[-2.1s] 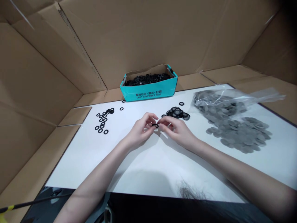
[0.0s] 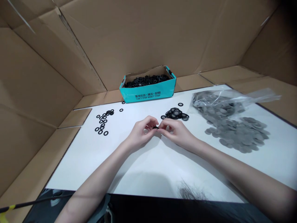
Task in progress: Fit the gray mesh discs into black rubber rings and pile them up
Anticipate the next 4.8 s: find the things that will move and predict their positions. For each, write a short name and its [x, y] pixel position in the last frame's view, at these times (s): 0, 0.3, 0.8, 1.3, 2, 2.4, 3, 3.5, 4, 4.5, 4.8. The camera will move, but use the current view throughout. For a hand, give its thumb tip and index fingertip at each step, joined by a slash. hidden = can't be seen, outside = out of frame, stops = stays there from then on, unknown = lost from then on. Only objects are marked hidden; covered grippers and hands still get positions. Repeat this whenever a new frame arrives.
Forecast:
black rubber ring with mesh: [156, 128] [156, 127] [156, 129] [156, 129] [158, 128] [157, 127] [158, 128] [158, 128] [158, 128] [166, 117] [177, 109]
left hand: [156, 130]/[157, 127] [156, 130]/[156, 127] [158, 131]/[158, 129] [157, 131]/[158, 128] [161, 133]/[159, 121] [163, 132]/[160, 120] [158, 130]/[162, 121] [157, 130]/[163, 121] [160, 131]/[164, 120] [151, 123]/[155, 111] [136, 113]/[137, 104]
right hand: [159, 129]/[161, 133] [159, 129]/[161, 133] [160, 129]/[161, 132] [161, 129]/[162, 133] [158, 125]/[161, 131] [156, 127]/[160, 131] [156, 128]/[156, 131] [155, 129]/[159, 134] [156, 128]/[161, 132] [166, 117]/[167, 118] [177, 109]/[177, 108]

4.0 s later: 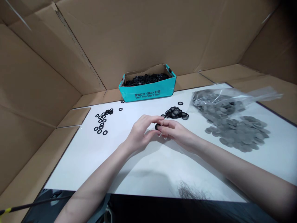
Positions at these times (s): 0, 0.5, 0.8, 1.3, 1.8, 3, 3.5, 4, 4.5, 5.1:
black rubber ring with mesh: [158, 127] [166, 116] [177, 108] [173, 109] [173, 109] [173, 109] [173, 109] hidden hidden hidden
black rubber ring: [111, 112] [111, 112] [111, 112] hidden hidden [113, 112] [113, 113] [141, 115] [154, 125] [156, 126]
gray mesh disc: hidden hidden hidden hidden hidden hidden [217, 113] [182, 109] [155, 124] [156, 125]
left hand: [160, 130]/[164, 119] [151, 122]/[154, 110] [135, 112]/[137, 103] [112, 111]/[114, 107] [111, 116]/[112, 112] [114, 113]/[117, 112] [116, 112]/[119, 112] [141, 116]/[139, 112] [156, 127]/[154, 119] [157, 126]/[154, 122]
right hand: [156, 127]/[160, 132] [166, 116]/[166, 117] [176, 109]/[176, 107] [178, 105]/[179, 113] [203, 112]/[200, 112] [215, 114]/[214, 112] [219, 112]/[219, 113] [184, 110]/[182, 108] [156, 122]/[156, 124] [159, 125]/[160, 129]

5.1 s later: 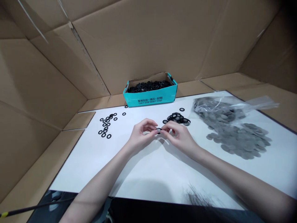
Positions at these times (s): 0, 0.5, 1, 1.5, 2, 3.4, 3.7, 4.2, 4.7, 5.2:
left hand: [159, 131]/[156, 127] [158, 131]/[157, 127] [155, 132]/[157, 132] [155, 132]/[156, 131] [154, 132]/[156, 131] [157, 132]/[159, 134] [156, 134]/[159, 136] [156, 136]/[158, 135] stops

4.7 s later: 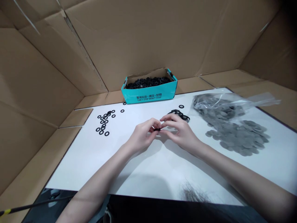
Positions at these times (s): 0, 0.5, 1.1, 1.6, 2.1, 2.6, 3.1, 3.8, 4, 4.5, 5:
black rubber ring: [157, 129] [158, 130] [156, 131] [158, 129] [157, 130] [157, 131] [159, 129] [160, 130] [160, 129] [177, 112] [177, 114]
gray mesh disc: hidden hidden hidden hidden hidden hidden [159, 129] [160, 130] [160, 129] [177, 112] hidden
left hand: [158, 131]/[160, 130] [158, 132]/[159, 130] [157, 133]/[158, 131] [158, 131]/[159, 130] [156, 132]/[158, 131] [158, 134]/[160, 132] [160, 134]/[160, 126] [162, 134]/[162, 123] [160, 133]/[163, 121] [125, 112]/[127, 106] [114, 117]/[116, 112]
right hand: [161, 129]/[160, 130] [161, 130]/[164, 134] [160, 131]/[159, 132] [161, 129]/[163, 133] [159, 131]/[159, 132] [161, 131]/[162, 134] [160, 128]/[162, 131] [158, 129]/[158, 133] [158, 128]/[157, 131] [179, 114]/[178, 111] [182, 112]/[179, 113]

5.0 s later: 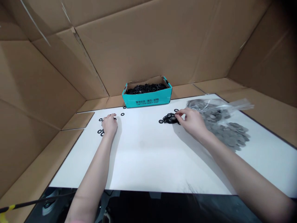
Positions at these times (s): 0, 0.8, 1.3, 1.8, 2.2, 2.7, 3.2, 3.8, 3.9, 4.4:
black rubber ring: hidden [117, 118] [117, 118] [118, 118] [118, 118] [118, 117] [119, 117] [119, 117] [120, 116] [153, 121]
gray mesh disc: hidden hidden hidden hidden hidden [211, 121] [214, 117] [214, 116] [212, 116] [158, 121]
left hand: [114, 120]/[116, 115] [116, 120]/[120, 117] [117, 120]/[120, 117] [117, 120]/[120, 117] [118, 120]/[121, 117] [118, 120]/[121, 117] [119, 119]/[122, 117] [120, 118]/[123, 116] [123, 117]/[125, 115] [155, 123]/[155, 119]
right hand: [177, 116]/[175, 116] [213, 126]/[212, 124] [210, 128]/[212, 126] [210, 125]/[211, 120] [208, 123]/[207, 121] [210, 122]/[215, 122] [214, 119]/[218, 117] [216, 118]/[219, 117] [213, 118]/[215, 117] [156, 121]/[161, 123]

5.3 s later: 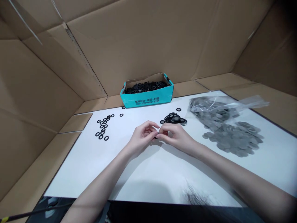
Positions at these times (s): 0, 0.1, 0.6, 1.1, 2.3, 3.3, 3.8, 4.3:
left hand: [160, 132]/[159, 129] [158, 131]/[157, 128] [157, 132]/[158, 129] [157, 131]/[156, 130] [154, 135]/[157, 136] [155, 134]/[159, 133] [154, 134]/[159, 136] [155, 136]/[158, 134]

